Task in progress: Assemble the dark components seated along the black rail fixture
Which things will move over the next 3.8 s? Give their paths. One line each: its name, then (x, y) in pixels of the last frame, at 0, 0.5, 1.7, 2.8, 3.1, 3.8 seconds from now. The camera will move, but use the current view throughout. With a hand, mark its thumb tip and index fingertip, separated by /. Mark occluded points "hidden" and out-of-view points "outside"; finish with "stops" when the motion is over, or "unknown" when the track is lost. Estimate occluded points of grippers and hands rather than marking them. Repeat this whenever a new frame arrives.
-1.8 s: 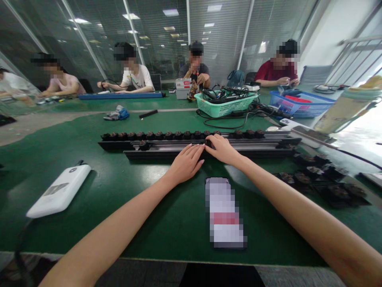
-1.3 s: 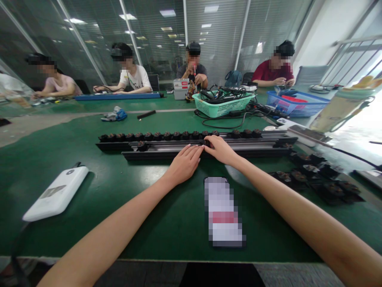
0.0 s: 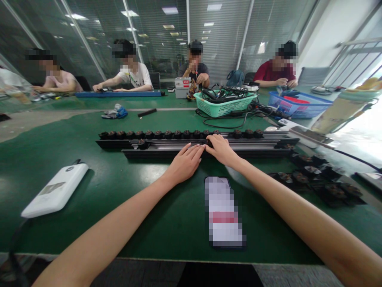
left hand: (200, 160)/(206, 148) (197, 156)/(198, 147) (195, 155)/(195, 149) stops

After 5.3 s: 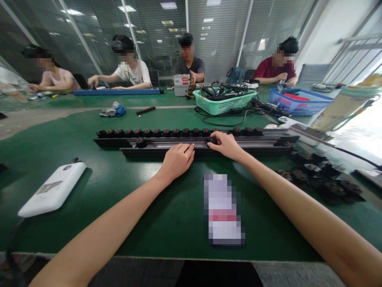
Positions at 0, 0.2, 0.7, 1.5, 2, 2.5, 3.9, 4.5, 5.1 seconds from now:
left hand: (194, 153)/(195, 147) (193, 153)/(195, 147) (193, 153)/(194, 147) (194, 153)/(195, 147) (194, 154)/(195, 147) (194, 153)/(194, 147) (194, 154)/(195, 147) (181, 146)/(183, 143) (148, 138)/(142, 138)

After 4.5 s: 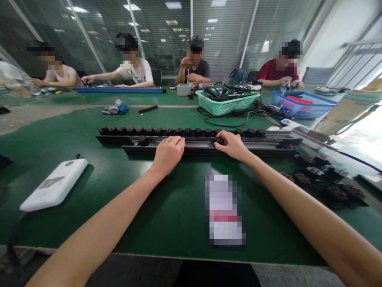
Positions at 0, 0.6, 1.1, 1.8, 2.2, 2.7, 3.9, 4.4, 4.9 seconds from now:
left hand: (183, 146)/(186, 142) (150, 137)/(144, 136) (146, 140)/(145, 138) (150, 139)/(149, 139) (157, 139)/(155, 138) (158, 139)/(156, 139) stops

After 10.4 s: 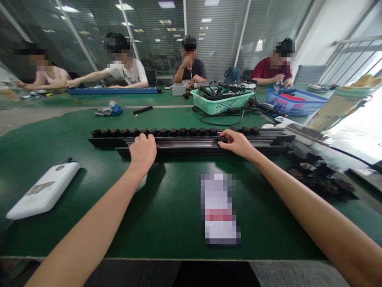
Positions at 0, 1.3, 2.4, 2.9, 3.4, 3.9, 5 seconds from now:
right hand: (219, 143)/(220, 139) (219, 141)/(222, 139) (219, 142)/(222, 140) (219, 142)/(227, 137) stops

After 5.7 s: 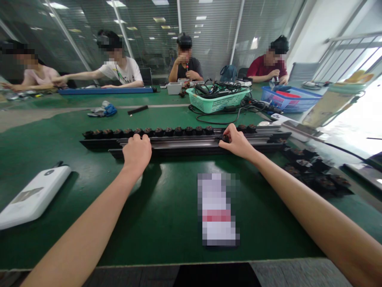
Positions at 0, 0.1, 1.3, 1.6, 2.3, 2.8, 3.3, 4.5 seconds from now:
left hand: (148, 141)/(146, 141) (148, 141)/(146, 141) (149, 141)/(146, 141) (149, 141)/(146, 141) (148, 141)/(146, 141) (149, 140)/(146, 141) (149, 141)/(146, 141) (150, 138)/(138, 139)

